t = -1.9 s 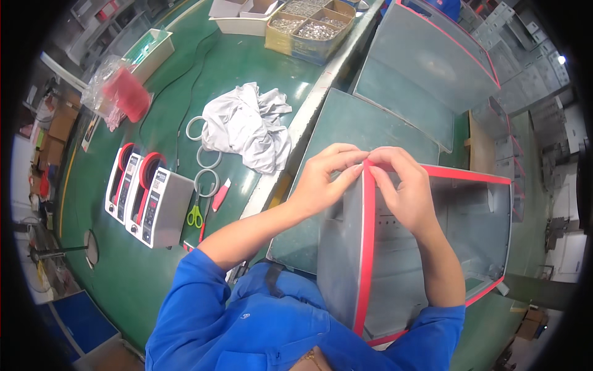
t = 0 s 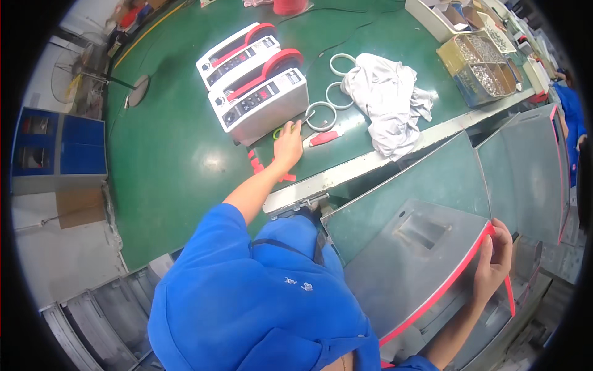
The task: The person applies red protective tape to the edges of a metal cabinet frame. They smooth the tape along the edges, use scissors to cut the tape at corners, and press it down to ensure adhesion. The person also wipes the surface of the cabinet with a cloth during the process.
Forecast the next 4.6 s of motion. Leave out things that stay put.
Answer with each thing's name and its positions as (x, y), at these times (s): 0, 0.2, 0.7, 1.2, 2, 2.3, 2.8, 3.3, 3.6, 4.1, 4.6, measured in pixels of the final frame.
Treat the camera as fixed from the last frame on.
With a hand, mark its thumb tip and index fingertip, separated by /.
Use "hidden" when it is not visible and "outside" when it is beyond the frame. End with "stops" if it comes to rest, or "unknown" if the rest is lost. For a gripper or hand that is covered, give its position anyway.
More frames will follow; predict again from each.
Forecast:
green-handled scissors: (281, 133) (305, 143) (518, 265) (558, 299) (524, 254) (527, 263) (517, 285) (516, 280) stops
gray metal cabinet with red-taped edges: (445, 278) (456, 294) (470, 334) (470, 334) (464, 321) (465, 318) (459, 315) stops
left hand: (296, 136)/(296, 124) (288, 131)/(290, 122) (493, 218)/(499, 210) (481, 204)/(487, 186) (475, 219)/(478, 214) (478, 225)/(478, 221) stops
right hand: (488, 239)/(492, 229) (485, 231)/(493, 219) (478, 263)/(491, 242) (517, 258)/(532, 231) (487, 237)/(500, 220) (490, 242)/(501, 226) (474, 269)/(494, 252) (473, 265)/(498, 246) (474, 266)/(499, 245) (477, 263)/(497, 246) (477, 262)/(498, 245)

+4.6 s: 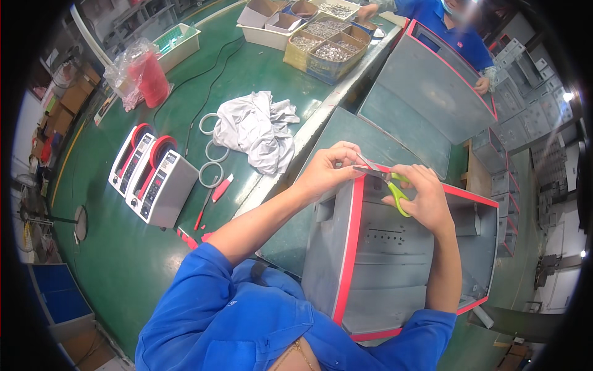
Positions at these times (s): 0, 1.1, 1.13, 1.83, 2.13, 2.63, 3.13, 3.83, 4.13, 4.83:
green-handled scissors: (389, 181) (389, 181) (389, 181) (390, 181) (390, 181) (391, 180) (396, 177) (412, 161) (409, 163) (408, 165)
left hand: (359, 174)/(363, 168) (359, 174)/(363, 168) (359, 174)/(363, 168) (358, 175)/(364, 167) (359, 175)/(364, 168) (360, 174)/(364, 168) (361, 172)/(363, 168) (358, 166)/(354, 158) (355, 157)/(355, 147) (362, 154)/(363, 150)
right hand: (389, 200)/(395, 172) (389, 198)/(396, 172) (389, 198)/(396, 172) (390, 196)/(397, 175) (391, 194)/(397, 175) (392, 191)/(398, 175) (394, 188)/(402, 173) (401, 173)/(413, 158) stops

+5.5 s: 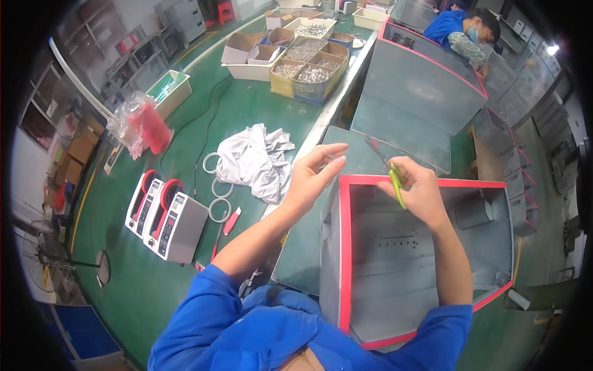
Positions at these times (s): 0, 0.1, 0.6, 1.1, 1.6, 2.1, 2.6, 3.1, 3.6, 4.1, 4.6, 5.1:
green-handled scissors: (391, 173) (386, 175) (369, 190) (371, 192) (372, 191) (374, 188) (370, 191) (368, 195) (368, 195) (368, 192) (353, 206) (370, 208)
left hand: (343, 163)/(344, 146) (348, 164)/(348, 137) (343, 185)/(344, 170) (340, 182)/(341, 177) (340, 176)/(338, 176) (322, 153)/(321, 156) (341, 180)/(341, 176) (334, 184)/(339, 183) (328, 187)/(337, 176) (288, 204)/(289, 204) (232, 261)/(234, 266) (217, 310)/(221, 309)
right hand: (383, 185)/(392, 167) (378, 190)/(388, 171) (383, 195)/(381, 177) (378, 193)/(378, 179) (379, 192)/(379, 179) (382, 189)/(385, 176) (381, 192)/(382, 179) (379, 192)/(381, 183) (380, 192)/(380, 183) (385, 192)/(381, 178) (375, 201)/(373, 183) (379, 193)/(371, 173)

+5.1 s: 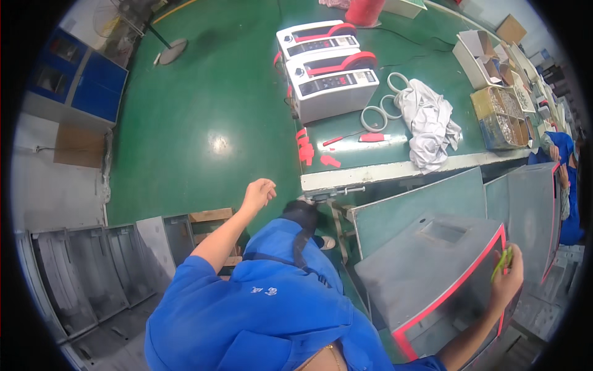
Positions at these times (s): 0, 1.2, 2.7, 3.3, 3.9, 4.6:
green-handled scissors: (502, 262) (382, 159) (371, 158) stops
left hand: (271, 184)/(274, 186) (243, 149)/(241, 154) (248, 158)/(249, 159) (312, 261)/(314, 263) (310, 271)/(315, 276) (317, 298)/(322, 312)
right hand: (499, 255)/(510, 242) (375, 156)/(378, 166) (331, 201)/(339, 200) (304, 268)/(314, 265) (312, 282)/(315, 281) (322, 309)/(323, 308)

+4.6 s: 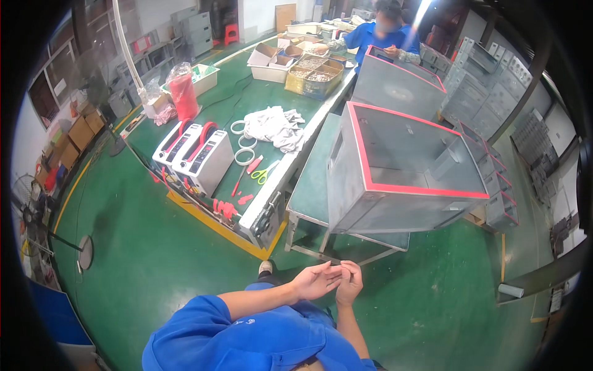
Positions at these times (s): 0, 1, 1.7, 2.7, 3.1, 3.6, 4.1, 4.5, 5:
left hand: (327, 262)/(344, 267) (334, 268)/(347, 272) (332, 277)/(340, 277) (328, 280)/(335, 281) stops
right hand: (344, 268)/(343, 267) (385, 275)/(377, 280) (373, 294)/(371, 293) (367, 298)/(365, 297) (369, 299)/(367, 299) (368, 302)/(365, 301) (371, 302)/(366, 305) (375, 305)/(369, 310) (378, 311)/(370, 313)

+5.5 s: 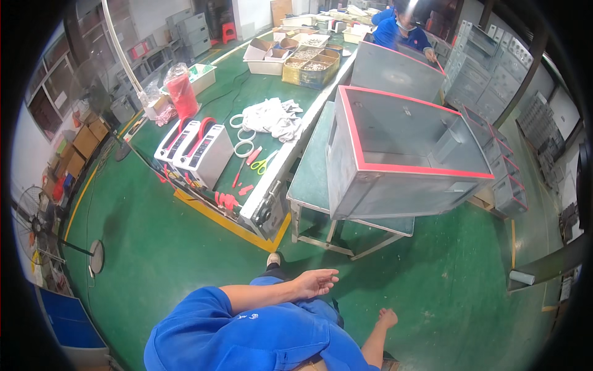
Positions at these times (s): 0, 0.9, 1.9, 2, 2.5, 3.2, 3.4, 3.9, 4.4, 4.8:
gray metal cabinet with red-taped edges: (403, 156) (403, 156) (399, 154) (399, 154) (400, 156) (390, 149) (383, 139) (383, 137) (383, 137) (388, 139)
left hand: (330, 272)/(336, 272) (326, 208)/(331, 205) (344, 99)/(348, 90) (341, 95)/(346, 90) (346, 90)/(353, 92) (348, 79)/(353, 75) (344, 75)/(341, 68) (331, 108)/(327, 100) (319, 132)/(309, 121) (330, 112)/(326, 105)
right hand: (386, 308)/(388, 309) (393, 264)/(393, 263) (423, 173)/(423, 167) (423, 174)/(423, 169) (421, 173)/(423, 169) (398, 156)/(408, 150) (385, 130)/(383, 127) (373, 136)/(372, 130) (425, 144)/(420, 137) (421, 137)/(419, 133)

